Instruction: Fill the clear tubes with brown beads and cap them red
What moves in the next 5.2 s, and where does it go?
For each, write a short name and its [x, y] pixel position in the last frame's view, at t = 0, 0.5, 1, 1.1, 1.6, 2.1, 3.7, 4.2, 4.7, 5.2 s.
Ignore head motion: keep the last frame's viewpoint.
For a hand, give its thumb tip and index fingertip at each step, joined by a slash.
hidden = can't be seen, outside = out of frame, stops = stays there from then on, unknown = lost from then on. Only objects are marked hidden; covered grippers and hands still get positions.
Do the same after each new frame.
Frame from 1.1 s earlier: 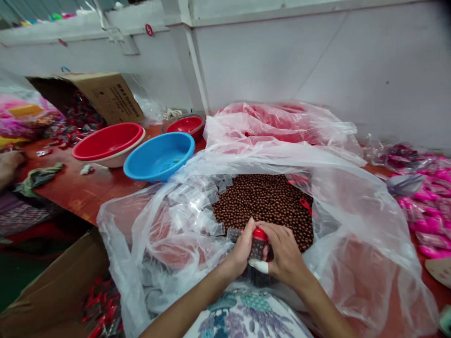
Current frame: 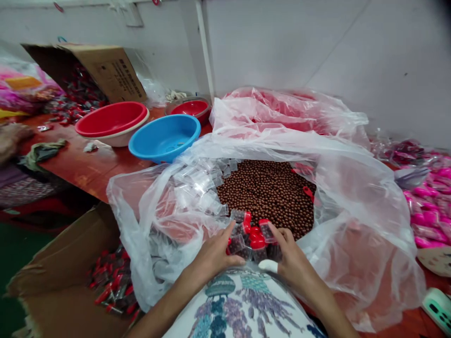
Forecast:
bunch of red-capped bead tubes: [252, 242] [256, 245] [257, 212] [229, 210] [28, 308] hidden hidden hidden hidden hidden
small bunch of red-capped bead tubes: hidden hidden [240, 244] [240, 244] hidden hidden [236, 223] [122, 295] hidden hidden
left hand: [243, 265]/[236, 222] [252, 274]/[257, 228] [253, 236]/[263, 189] [228, 236]/[236, 186] [37, 324]/[43, 289] [33, 276]/[32, 269] [239, 228]/[241, 226] [118, 304]/[116, 276] [78, 255]/[61, 250] [219, 214]/[227, 204]
right hand: [265, 261]/[270, 224] [257, 267]/[260, 225] [262, 230]/[267, 191] [240, 229]/[243, 190] [47, 302]/[32, 281] unknown

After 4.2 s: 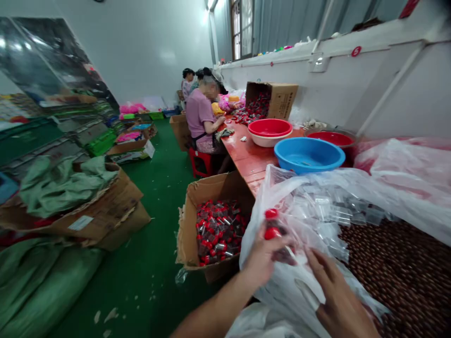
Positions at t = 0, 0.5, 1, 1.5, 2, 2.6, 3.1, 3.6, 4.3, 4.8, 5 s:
clear plastic tube: hidden hidden hidden hidden [385, 271] [421, 293] [430, 296] outside [444, 304] outside [450, 319]
left hand: [290, 241]/[279, 222] [250, 192]/[243, 183] [344, 245]/[359, 244] unknown
right hand: [324, 302]/[302, 252] [370, 292]/[340, 268] [399, 307]/[369, 272] [441, 330]/[407, 296] outside outside outside outside outside outside outside

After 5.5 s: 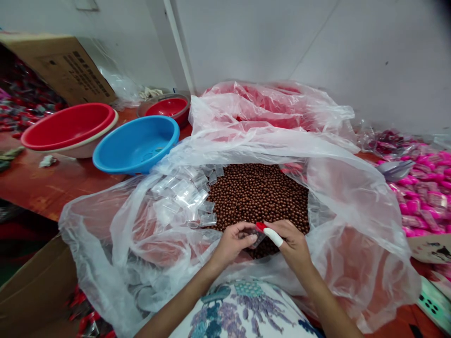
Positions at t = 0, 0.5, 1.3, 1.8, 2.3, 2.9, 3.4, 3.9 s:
clear plastic tube: [254, 238] [253, 239] [250, 233] [248, 232] [249, 229] [251, 233] [249, 244] [250, 247]
red flip cap: [261, 227] [260, 225] [257, 223] [257, 226] [256, 220] [257, 222] [250, 231] [252, 235]
left hand: [258, 238]/[259, 229] [258, 237]/[258, 227] [254, 232]/[253, 217] [252, 234]/[254, 219] [253, 230]/[252, 212] [257, 236]/[253, 215] [247, 223]/[251, 213] [246, 227]/[254, 212]
right hand: [269, 233]/[263, 224] [269, 233]/[264, 223] [263, 240]/[265, 215] [282, 227]/[266, 215] [262, 240]/[262, 217] [254, 246]/[261, 213] [249, 251]/[248, 224] [251, 249]/[250, 227]

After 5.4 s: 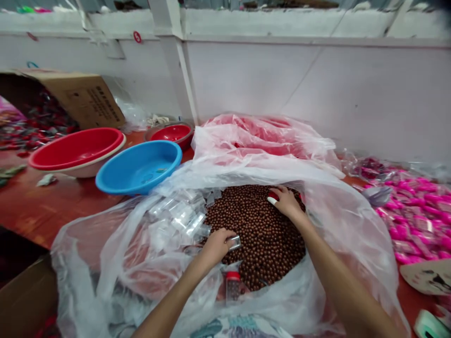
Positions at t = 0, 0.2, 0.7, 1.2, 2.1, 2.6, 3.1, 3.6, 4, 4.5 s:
clear plastic tube: [233, 242] [239, 241] [250, 234] [248, 237] [252, 251] [252, 252] [251, 258] stops
red flip cap: hidden hidden [282, 233] [273, 244] [267, 247] [269, 229] [252, 241] [252, 243] [252, 245] [252, 239]
red flip cap: [273, 194] [273, 200] [272, 219] stops
left hand: [233, 241]/[238, 235] [240, 239]/[243, 234] [255, 233]/[253, 226] [252, 239]/[251, 230] [253, 255]/[255, 243] [252, 256]/[255, 242] [254, 261]/[257, 247] [256, 263]/[258, 249] [254, 263]/[255, 249] [253, 260]/[256, 245]
right hand: [271, 198]/[271, 190] [267, 213]/[259, 207] [285, 238]/[281, 227] [279, 236]/[279, 231] [273, 241]/[269, 229] [278, 239]/[276, 226] [261, 254]/[255, 239] [263, 252]/[257, 242] [253, 267]/[253, 238] [263, 245]/[257, 235]

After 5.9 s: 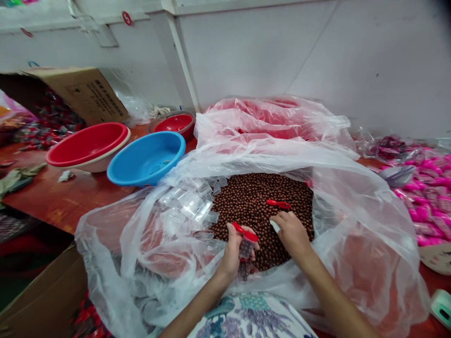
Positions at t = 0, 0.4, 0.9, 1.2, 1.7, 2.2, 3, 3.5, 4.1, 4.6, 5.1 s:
clear plastic tube: [246, 248] [244, 249] [245, 248] [249, 252] [247, 255] [247, 259] [259, 267] stops
red flip cap: [247, 234] [247, 236] [248, 235] [250, 238] [248, 242] [248, 245] [256, 255] stops
clear plastic tube: hidden hidden hidden hidden hidden hidden hidden [237, 222] [246, 223] [252, 224] [257, 229]
red flip cap: [279, 205] [279, 205] [279, 205] [279, 205] [279, 205] [279, 205] [279, 205] [276, 204] [273, 206] [269, 212] [273, 209]
left hand: [231, 224]/[255, 232] [233, 224]/[257, 230] [242, 224]/[256, 224] [247, 233]/[252, 221] [241, 230]/[254, 225] [244, 234]/[253, 227] unknown
right hand: [282, 224]/[269, 218] [276, 227]/[266, 221] [250, 264]/[254, 228] [251, 258]/[249, 230] [251, 265]/[247, 239] [251, 268]/[245, 240] [277, 250]/[265, 232] [290, 216]/[280, 201] [286, 215]/[278, 207] [273, 218]/[269, 211] [275, 218]/[274, 207]

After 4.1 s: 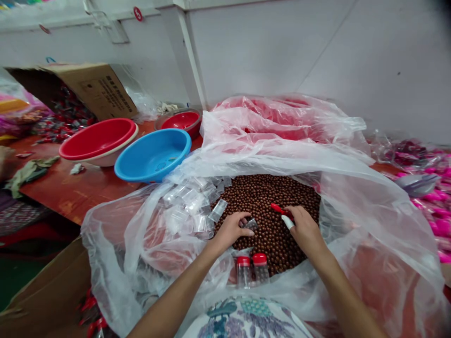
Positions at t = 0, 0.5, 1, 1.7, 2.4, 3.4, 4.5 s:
clear plastic tube: [249, 225] [255, 227] [261, 233] [262, 242] [259, 242] [260, 245] [252, 258]
red flip cap: [278, 209] [274, 216] [278, 214] [277, 215] [262, 226] [261, 228] [253, 241]
left hand: [253, 236]/[252, 216] [258, 232]/[258, 221] [259, 240]/[261, 223] [260, 247]/[266, 234] [262, 247]/[264, 232] [263, 248]/[265, 232] [253, 231]/[268, 237]
right hand: [291, 220]/[283, 210] [278, 222]/[274, 214] [281, 223]/[279, 211] [281, 224]/[276, 210] [273, 237]/[266, 221] [276, 248]/[267, 229] [261, 265]/[263, 236]

